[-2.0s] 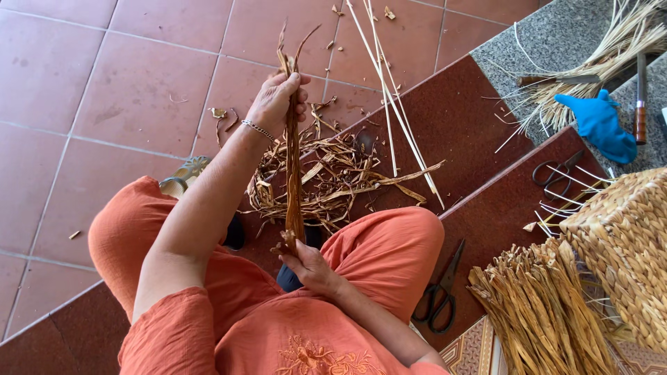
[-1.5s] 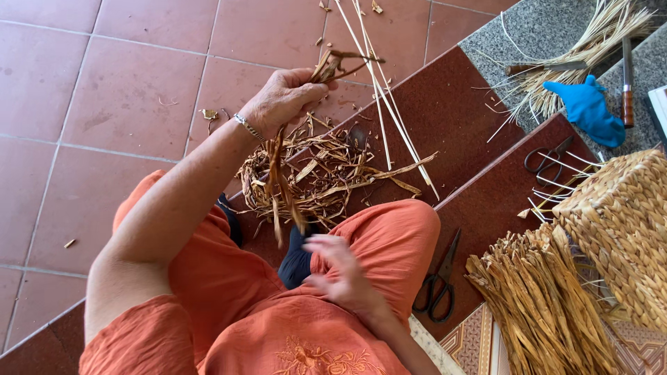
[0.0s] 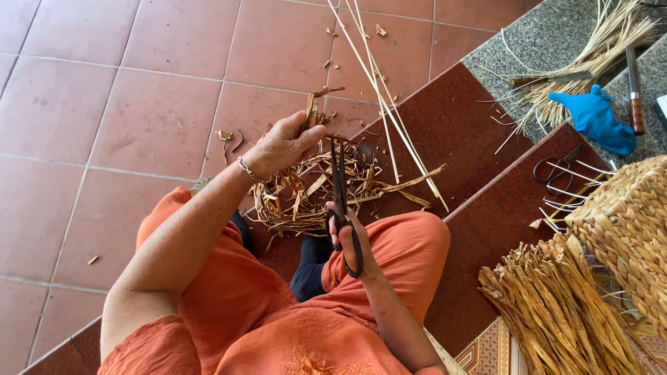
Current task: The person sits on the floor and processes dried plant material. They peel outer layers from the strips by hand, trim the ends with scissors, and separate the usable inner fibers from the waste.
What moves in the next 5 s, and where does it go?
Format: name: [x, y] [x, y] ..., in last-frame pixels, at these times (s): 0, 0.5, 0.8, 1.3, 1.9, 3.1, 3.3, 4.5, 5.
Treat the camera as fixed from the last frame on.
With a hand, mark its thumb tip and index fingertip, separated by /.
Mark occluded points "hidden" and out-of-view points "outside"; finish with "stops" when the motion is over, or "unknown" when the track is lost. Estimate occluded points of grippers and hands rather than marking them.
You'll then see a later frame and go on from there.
large black scissors: [341, 208] [345, 190] [341, 177] [345, 180] [335, 220] [446, 223] [482, 246] [459, 294] [459, 294]
small bunch of dried brown stalks: [300, 141] [296, 143] [296, 147] [297, 158] [284, 150] [275, 136] [284, 122] [374, 194] [504, 257]
left hand: [321, 130]/[315, 138] [318, 134]/[314, 142] [311, 137]/[315, 150] [311, 148]/[311, 165] [298, 141]/[307, 155] [287, 131]/[299, 125] [286, 123]/[301, 116] [374, 202]/[375, 192] [358, 215]/[368, 195]
right hand: [344, 229]/[328, 204] [348, 207]/[330, 190] [350, 193]/[329, 174] [350, 195]/[330, 183] [358, 235]/[315, 218] [435, 230]/[440, 220] [459, 244]/[479, 246] [339, 210]/[349, 206] [542, 266]/[537, 260]

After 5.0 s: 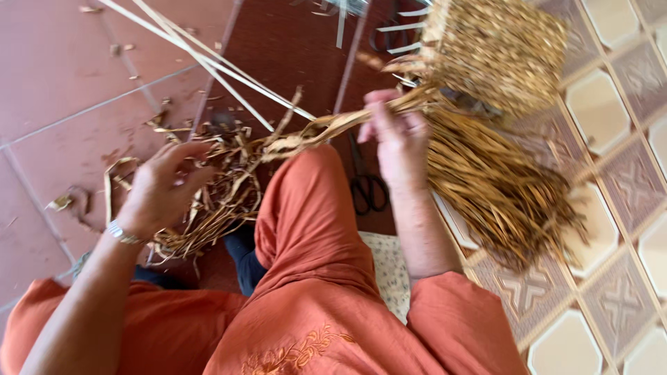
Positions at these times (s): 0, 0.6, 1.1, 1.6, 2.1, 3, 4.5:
small bunch of dried brown stalks: [349, 120] [502, 168] [485, 178] [485, 178] [485, 178] hidden hidden
left hand: [212, 173]/[207, 148] [212, 172]/[210, 160] [200, 168]/[196, 160] [206, 173]/[204, 161] [209, 176]/[205, 162] [178, 178]/[179, 175] [219, 161]/[227, 163]
right hand: [378, 106]/[374, 104] [593, 182]/[585, 179] [568, 195]/[559, 197] [503, 179]/[528, 168] [422, 171]/[421, 173] [283, 84]/[288, 73] [239, 85]/[240, 81]

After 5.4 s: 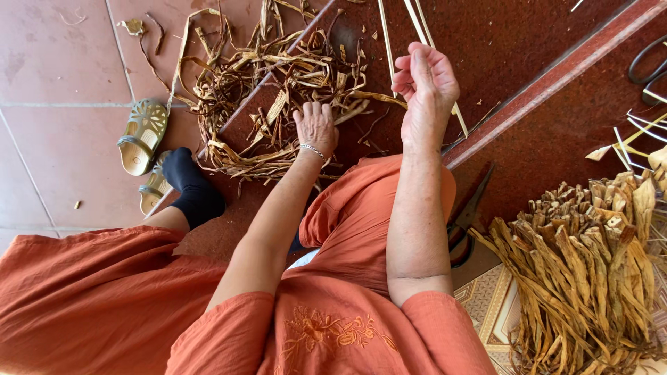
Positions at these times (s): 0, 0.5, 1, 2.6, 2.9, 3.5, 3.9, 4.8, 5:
long bundle of dried tan stalks: [319, 98] [317, 97] [313, 99] [316, 105] [328, 104] [407, 120] [471, 133] [363, 106] [340, 117]
left hand: [338, 125]/[328, 111] [310, 117]/[320, 116] [286, 101]/[285, 82] [298, 113]/[300, 109] [324, 127]/[326, 124] [239, 159]/[232, 150] [254, 144]/[245, 151] [258, 132]/[234, 132] [262, 111]/[263, 108]
right hand: [420, 53]/[415, 51] [334, 85]/[329, 74] [326, 86]/[329, 71] [312, 103]/[313, 84] [324, 89]/[326, 94] unknown

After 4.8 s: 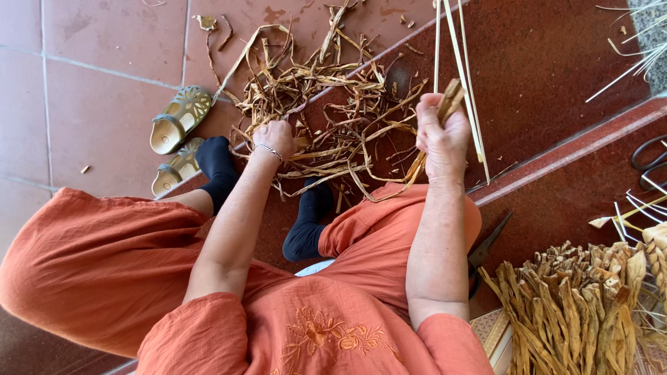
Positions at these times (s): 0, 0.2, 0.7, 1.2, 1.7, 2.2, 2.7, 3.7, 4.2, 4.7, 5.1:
long bundle of dried tan stalks: [429, 141] [405, 145] [421, 132] [442, 141] [471, 152] [379, 147] [459, 142] [441, 164] [370, 144] [367, 149] [357, 145]
left hand: [308, 143]/[285, 137] [328, 124]/[328, 122] [335, 140]/[329, 143] [284, 140]/[288, 129] [312, 147]/[309, 151] [351, 142]/[359, 144] [296, 140]/[296, 134] [304, 132]/[306, 126] [333, 145]/[331, 125] [316, 127]/[322, 123] [331, 133]/[333, 129]
right hand: [425, 104]/[422, 106] [392, 112]/[389, 113] [476, 105]/[465, 109] unknown

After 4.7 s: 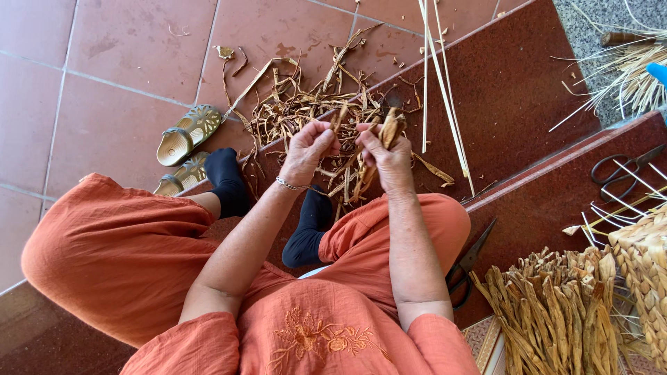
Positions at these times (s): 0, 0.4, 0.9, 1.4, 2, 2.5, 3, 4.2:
long bundle of dried tan stalks: [373, 151] [364, 148] [396, 149] [370, 148] [472, 137] [461, 133] [385, 146] [470, 127]
left hand: [329, 132]/[334, 129] [342, 137]/[343, 134] [272, 83]/[277, 79] [358, 135]/[350, 108] [293, 155]/[290, 142] [313, 192]/[312, 189] [324, 139]/[329, 120] [295, 158]/[294, 144]
right hand: [367, 133]/[362, 130] [355, 136]/[354, 137] [435, 118]/[423, 117] [372, 133]/[362, 129] [535, 127]/[505, 128] [522, 124]/[503, 120] [383, 111]/[370, 113] [551, 139]/[548, 109]

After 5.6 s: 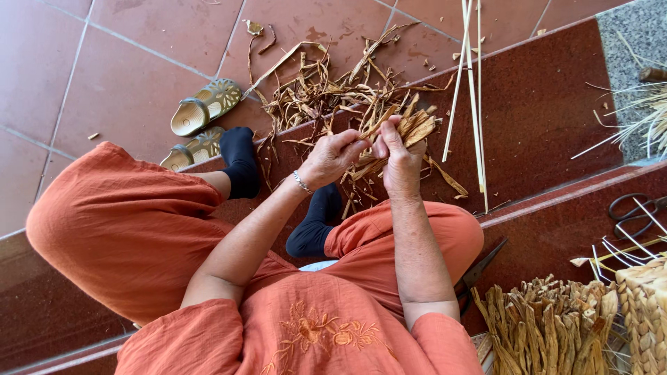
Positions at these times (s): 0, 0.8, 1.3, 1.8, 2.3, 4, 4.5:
long bundle of dried tan stalks: [391, 143] [488, 161] [445, 141] [456, 151] [458, 149] [574, 229] [560, 236]
tangled pile of dried plant scraps: [333, 104] [333, 104] [333, 104] [333, 104] [319, 96] [381, 151] [384, 156]
left hand: [364, 145]/[365, 139] [315, 155]/[312, 155] [301, 87]/[277, 79] [327, 107]/[305, 56] [307, 86]/[288, 35] [350, 197]/[355, 172] [338, 158]/[359, 115]
right hand: [386, 124]/[382, 126] [625, 179]/[605, 175] [511, 117]/[490, 124] [527, 124]/[510, 131] [522, 119]/[507, 126] outside [659, 269]/outside

